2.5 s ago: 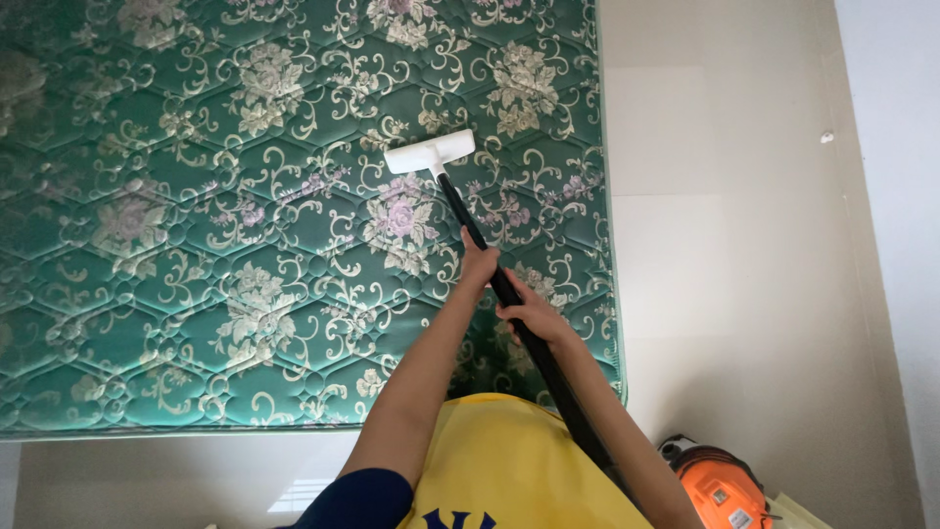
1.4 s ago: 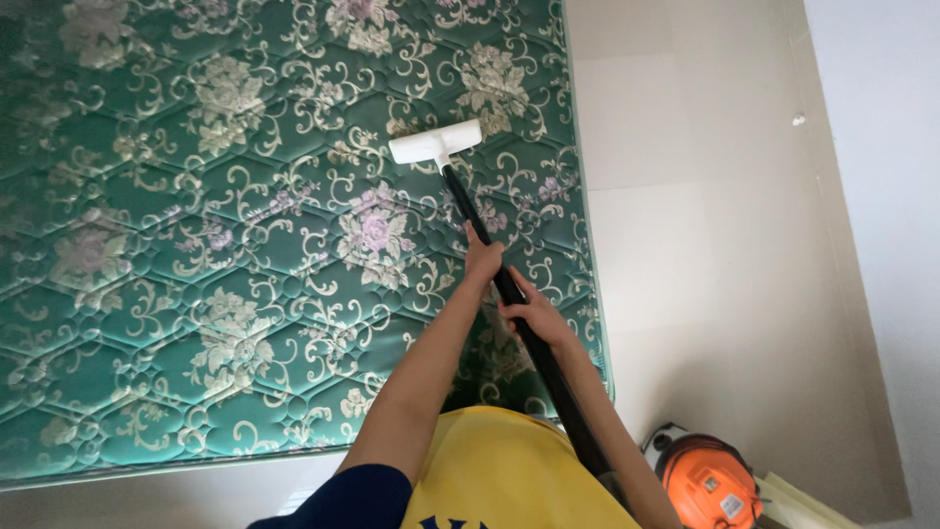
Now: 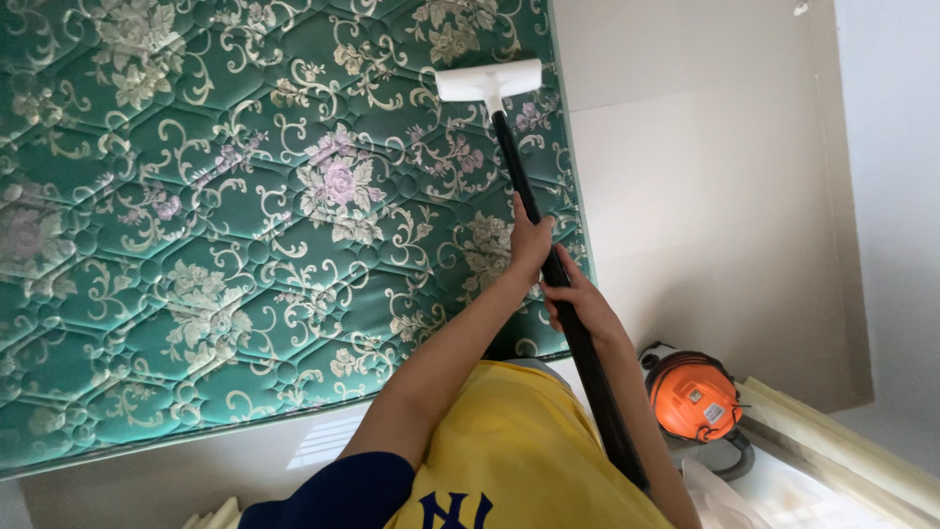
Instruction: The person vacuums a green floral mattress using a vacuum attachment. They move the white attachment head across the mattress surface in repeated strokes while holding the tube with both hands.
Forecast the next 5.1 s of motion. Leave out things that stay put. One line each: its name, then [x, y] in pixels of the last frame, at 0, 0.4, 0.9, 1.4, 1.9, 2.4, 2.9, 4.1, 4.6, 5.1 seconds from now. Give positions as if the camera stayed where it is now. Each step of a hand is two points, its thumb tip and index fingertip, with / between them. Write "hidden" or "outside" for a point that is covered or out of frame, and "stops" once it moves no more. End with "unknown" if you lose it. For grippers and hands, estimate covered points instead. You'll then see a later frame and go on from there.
black vacuum tube with white attachment head: [533, 215] [504, 207] [509, 251] [474, 258] [532, 283] [493, 284] [479, 321] [558, 451] [495, 449] [536, 450]
left hand: [550, 222]/[515, 194] [512, 206]/[481, 182] [506, 211]/[474, 183] [458, 196]/[430, 180] [535, 233]/[510, 206] [481, 218]/[457, 195] [474, 244]/[448, 218] [570, 420]/[535, 367] [496, 396]/[465, 346] [543, 410]/[510, 359]
right hand: [544, 289]/[554, 244] [536, 249]/[524, 242] [565, 369]/[558, 326] [521, 348]/[513, 307] [549, 327]/[539, 311] [534, 484]/[543, 435] [506, 508]/[508, 470] outside/[576, 488] outside/[518, 508] [554, 520]/[558, 466]

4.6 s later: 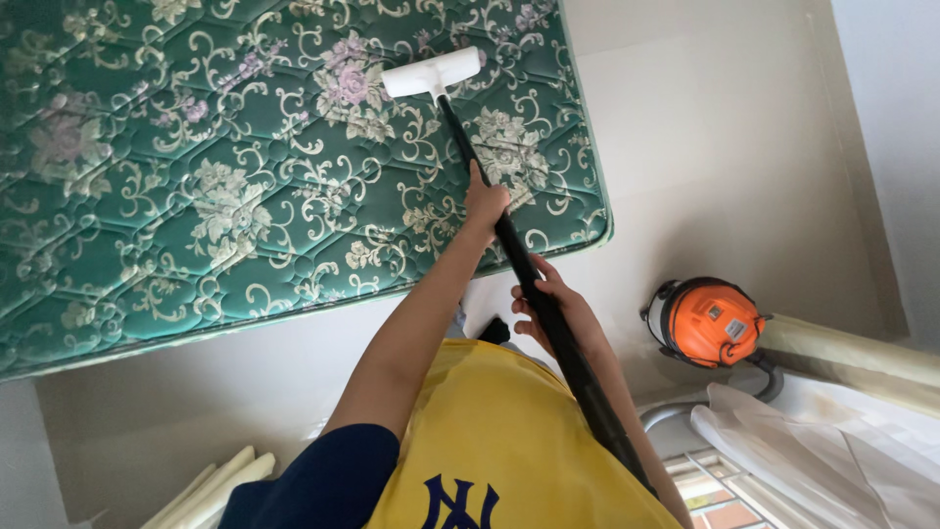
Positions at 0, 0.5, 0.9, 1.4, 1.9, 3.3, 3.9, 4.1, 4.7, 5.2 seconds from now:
black vacuum tube with white attachment head: [504, 225] [545, 237] [530, 236] [532, 256] [528, 262] [425, 256] [436, 262] [388, 267] [424, 285] [387, 280]
left hand: [504, 196]/[472, 158] [550, 208]/[517, 170] [532, 209]/[500, 169] [527, 214]/[495, 187] [527, 232]/[496, 200] [422, 222]/[397, 190] [441, 230]/[416, 193] [386, 235]/[362, 201] [439, 249]/[425, 208] [396, 245]/[381, 204]
right hand: [540, 282]/[528, 256] [563, 266]/[566, 237] [540, 258]/[538, 224] [543, 278]/[541, 244] [534, 278]/[537, 258] [412, 287]/[422, 239] [422, 291]/[438, 246] [372, 295]/[385, 247] [398, 314]/[426, 271] [360, 308]/[384, 263]

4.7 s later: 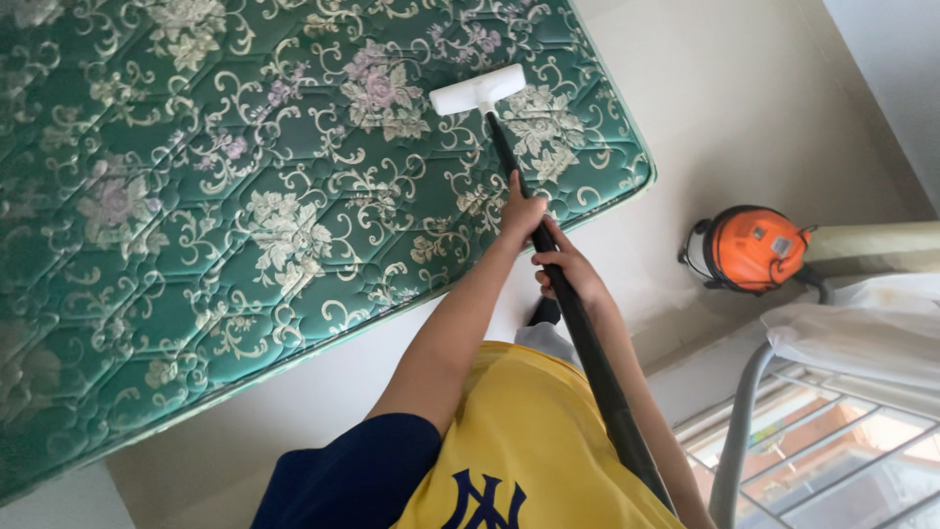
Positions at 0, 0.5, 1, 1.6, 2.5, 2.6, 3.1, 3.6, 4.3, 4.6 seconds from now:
black vacuum tube with white attachment head: [539, 235] [505, 237] [544, 252] [502, 271] [520, 285] [520, 289] [580, 290] [505, 312] [557, 316] [501, 333]
left hand: [539, 202]/[511, 170] [501, 206]/[471, 175] [535, 222]/[502, 189] [488, 245]/[449, 220] [508, 256]/[465, 233] [507, 263]/[464, 240] [573, 261]/[533, 230] [492, 285]/[453, 259] [549, 283]/[515, 249] [490, 298]/[455, 267]
right hand: [539, 257]/[545, 217] [504, 259]/[506, 217] [550, 278]/[550, 235] [513, 297]/[502, 254] [531, 312]/[518, 267] [533, 317]/[520, 273] [593, 317]/[585, 274] [518, 343]/[506, 298] [562, 347]/[559, 302] [507, 368]/[501, 319]

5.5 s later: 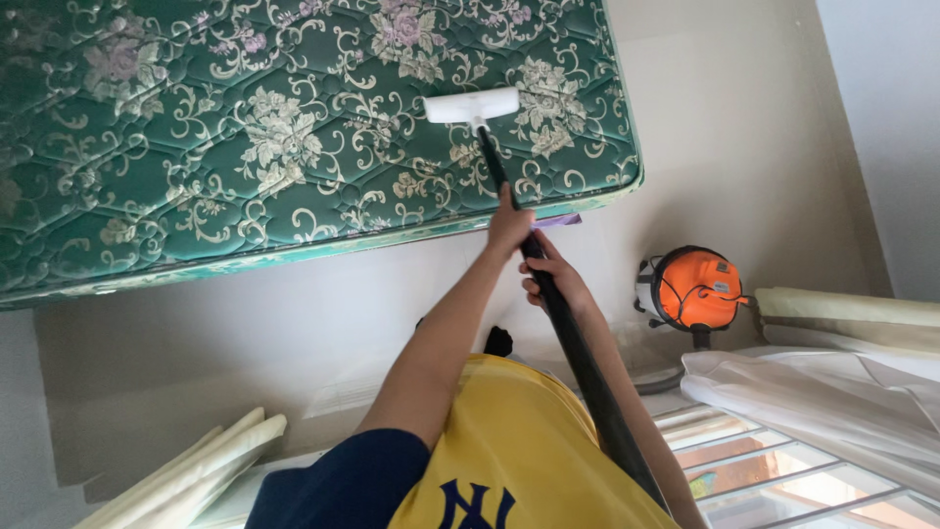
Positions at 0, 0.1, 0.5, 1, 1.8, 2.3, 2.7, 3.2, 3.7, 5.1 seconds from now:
black vacuum tube with white attachment head: [529, 244] [506, 243] [503, 250] [516, 253] [498, 252] [468, 245] [446, 239] [505, 227] [456, 228] [470, 203]
left hand: [529, 215]/[502, 181] [504, 212]/[475, 180] [498, 222]/[467, 190] [512, 224]/[480, 194] [499, 222]/[472, 190] [469, 214]/[445, 180] [445, 210]/[416, 177] [505, 203]/[480, 168] [449, 201]/[416, 173] [473, 176]/[450, 144]
right hand: [531, 261]/[533, 228] [509, 262]/[510, 228] [507, 269]/[508, 235] [518, 272]/[519, 237] [496, 270]/[503, 237] [462, 262]/[471, 228] [443, 253]/[450, 221] [507, 243]/[511, 213] [461, 242]/[459, 211] [466, 215]/[472, 189]

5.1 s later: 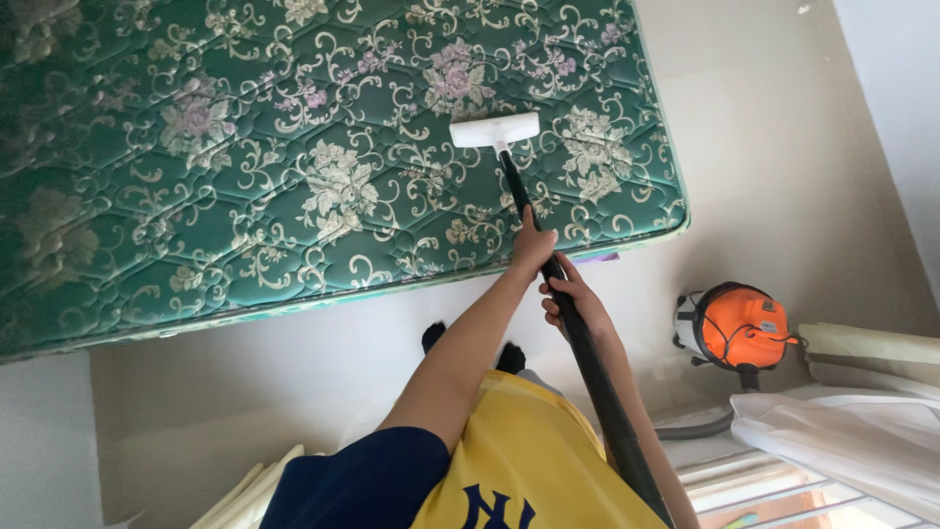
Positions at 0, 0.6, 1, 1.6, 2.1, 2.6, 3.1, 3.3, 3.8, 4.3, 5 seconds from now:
black vacuum tube with white attachment head: [549, 263] [470, 255] [514, 248] [493, 236] [469, 231] [486, 222] [470, 206] [506, 203] [482, 190] [508, 179] [474, 166]
left hand: [549, 235]/[523, 202] [465, 224]/[433, 200] [515, 220]/[485, 190] [492, 210]/[466, 180] [470, 201]/[443, 173] [492, 196]/[467, 168] [466, 179]/[440, 151] [507, 178]/[482, 148] [484, 162]/[453, 142] [507, 153]/[479, 133] [469, 142]/[439, 127]
right hand: [554, 280]/[554, 252] [471, 269]/[470, 239] [517, 265]/[519, 234] [492, 250]/[496, 219] [464, 243]/[470, 212] [476, 233]/[487, 204] [468, 216]/[473, 188] [506, 213]/[512, 186] [482, 194]/[485, 168] [508, 178]/[510, 154] [476, 168]/[475, 146]

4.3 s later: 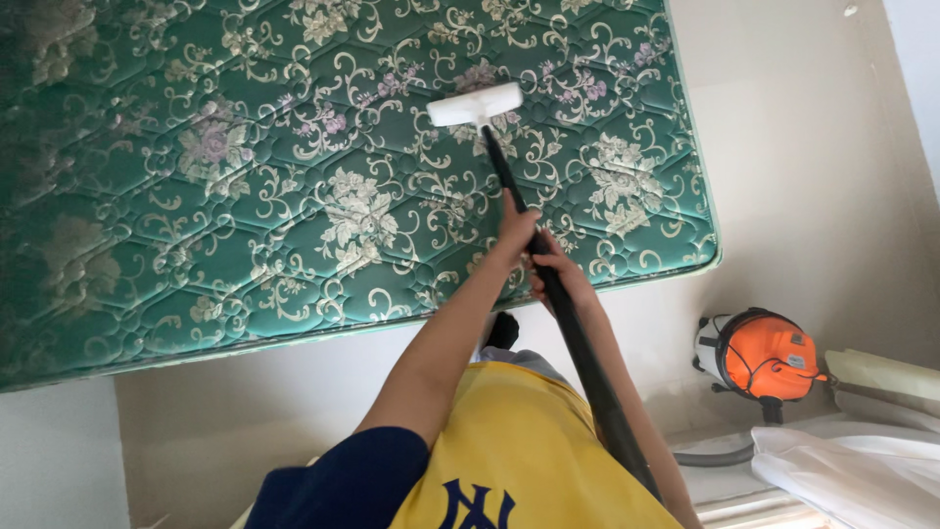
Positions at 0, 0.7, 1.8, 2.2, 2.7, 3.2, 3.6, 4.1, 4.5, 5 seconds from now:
black vacuum tube with white attachment head: [536, 245] [501, 232] [496, 215] [544, 207] [501, 187] [500, 181] [510, 180] [447, 175] [513, 182] [463, 162]
left hand: [535, 213]/[505, 188] [496, 204]/[464, 183] [489, 187]/[453, 168] [548, 177]/[517, 152] [500, 156]/[470, 135] [500, 151]/[468, 129] [509, 150]/[482, 127] [441, 143]/[411, 127] [522, 153]/[495, 129] [465, 136]/[433, 114]
right hand: [540, 258]/[541, 226] [506, 245]/[503, 214] [500, 224]/[494, 198] [549, 213]/[546, 190] [502, 191]/[502, 167] [498, 185]/[498, 163] [510, 184]/[514, 163] [442, 178]/[444, 156] [507, 183]/[514, 164] [457, 163]/[460, 141]

